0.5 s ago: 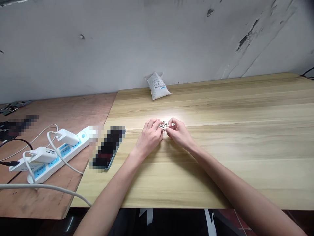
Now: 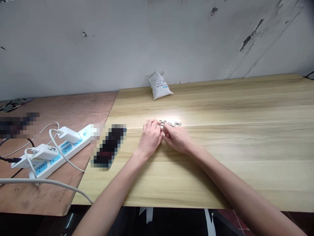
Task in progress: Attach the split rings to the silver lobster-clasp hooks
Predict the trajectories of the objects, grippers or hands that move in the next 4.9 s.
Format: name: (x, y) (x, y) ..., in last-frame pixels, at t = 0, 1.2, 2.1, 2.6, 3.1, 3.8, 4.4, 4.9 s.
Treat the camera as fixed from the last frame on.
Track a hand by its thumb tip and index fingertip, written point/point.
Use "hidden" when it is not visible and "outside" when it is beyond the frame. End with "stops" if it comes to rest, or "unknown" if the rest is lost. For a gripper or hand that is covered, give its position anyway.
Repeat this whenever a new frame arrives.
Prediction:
left hand: (161, 131)/(162, 132) (165, 132)/(164, 132) (160, 131)/(160, 133) (162, 127)/(162, 127) (158, 126)/(160, 126) (160, 129)/(160, 131) (161, 127)/(161, 127) (162, 126)/(163, 126)
right hand: (165, 135)/(167, 135) (169, 132)/(173, 129) (167, 131)/(168, 129) (166, 127)/(169, 124) (166, 127)/(167, 125) (164, 127)/(163, 132) (162, 129)/(160, 130) (163, 129)/(160, 131)

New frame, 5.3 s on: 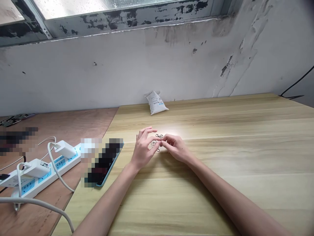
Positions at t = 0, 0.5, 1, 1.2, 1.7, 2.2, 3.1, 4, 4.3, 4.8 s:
silver lobster-clasp hook: (161, 142) (161, 143) (161, 143) (160, 144) (158, 144) (158, 145) (156, 144) (158, 143) (156, 142) (155, 145)
left hand: (159, 141)/(161, 141) (159, 142)/(161, 143) (158, 143)/(160, 145) (158, 143)/(158, 145) (157, 144)/(156, 146) (157, 144)/(155, 146) (153, 140)/(152, 142) (155, 144)/(156, 146) (155, 143)/(155, 144) (154, 143)/(153, 144)
right hand: (160, 141)/(161, 147) (162, 144)/(163, 148) (161, 143)/(162, 148) (161, 144)/(162, 147) (160, 144)/(162, 149) (160, 145)/(159, 146) (160, 145)/(156, 148) (158, 143)/(157, 146) (159, 143)/(156, 145) (160, 146)/(154, 146)

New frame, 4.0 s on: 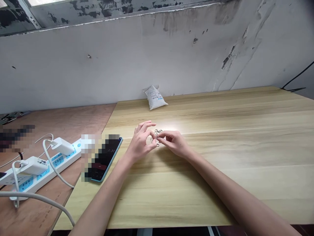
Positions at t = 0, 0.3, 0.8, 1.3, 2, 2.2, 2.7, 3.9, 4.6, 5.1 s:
right hand: (157, 138)/(156, 141) (158, 138)/(155, 140) (159, 141)/(154, 142) (161, 137)/(154, 135) (157, 138)/(158, 146) (158, 138)/(158, 146) (158, 139)/(159, 147) (160, 140)/(161, 144) (160, 137)/(160, 144) (161, 136)/(158, 138)

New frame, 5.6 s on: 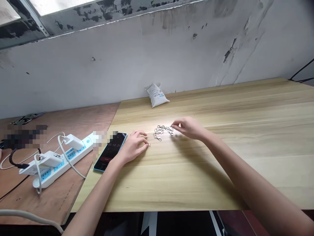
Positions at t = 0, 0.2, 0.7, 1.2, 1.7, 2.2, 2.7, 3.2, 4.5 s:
silver lobster-clasp hook: (172, 127) (176, 137) (179, 143) stops
silver lobster-clasp hook: (158, 138) (158, 138) (158, 138) (158, 138) (159, 141) (159, 139) (162, 141) (165, 138) (165, 140)
left hand: (147, 144)/(147, 146) (147, 146)/(150, 145) (155, 137)/(155, 139) (159, 136)/(159, 140) (159, 139)/(161, 142) (158, 137)/(161, 142) (161, 140)/(161, 144) (161, 141)/(166, 139) (162, 144)/(163, 146)
right hand: (173, 126)/(172, 130) (178, 135)/(179, 139) (185, 146)/(187, 149) (191, 152)/(187, 147) (162, 139)/(160, 133) (160, 139)/(161, 144) (161, 140)/(164, 146) (163, 139)/(169, 146) (161, 141)/(167, 148)

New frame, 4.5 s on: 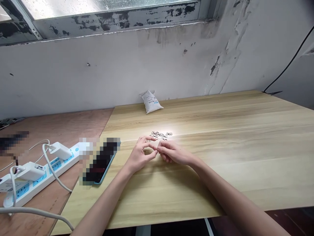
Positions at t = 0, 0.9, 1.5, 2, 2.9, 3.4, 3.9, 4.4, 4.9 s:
silver lobster-clasp hook: (159, 147) (155, 148) (160, 144) (159, 147) (156, 148) (167, 137) (170, 149) stops
small metal split ring: hidden (153, 147) (157, 144) (156, 145) (154, 146) (149, 150) (144, 153) stops
left hand: (156, 151)/(157, 153) (152, 146)/(152, 148) (152, 145)/(155, 143) (155, 148)/(161, 149) (151, 146)/(152, 149) (143, 149)/(144, 152) (147, 142)/(148, 141) (153, 142)/(152, 142) (146, 141)/(146, 139)
right hand: (156, 148)/(161, 155) (155, 148)/(159, 156) (161, 144)/(165, 152) (159, 147)/(165, 155) (156, 147)/(160, 160) (167, 138)/(170, 143) (171, 145)/(175, 149) (169, 139)/(172, 144) (168, 141)/(171, 146)

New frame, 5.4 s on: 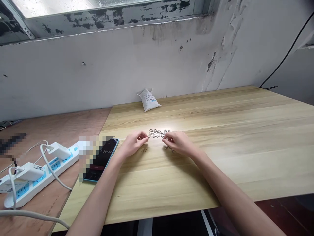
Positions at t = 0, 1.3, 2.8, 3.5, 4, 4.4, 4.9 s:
silver lobster-clasp hook: (148, 137) (157, 140) (156, 133) (153, 138) (166, 132) (173, 147) (174, 150)
small metal split ring: hidden hidden (151, 132) (151, 137) (147, 143) (142, 167) hidden
left hand: (148, 138)/(148, 140) (156, 142)/(157, 143) (151, 132)/(150, 135) (152, 136)/(152, 138) (148, 144)/(147, 147) (140, 149)/(142, 151) (149, 161)/(147, 146)
right hand: (162, 140)/(165, 144) (158, 138)/(158, 142) (160, 133)/(161, 138) (155, 141)/(158, 144) (168, 132)/(168, 135) (175, 145)/(177, 149) (178, 152)/(176, 150)

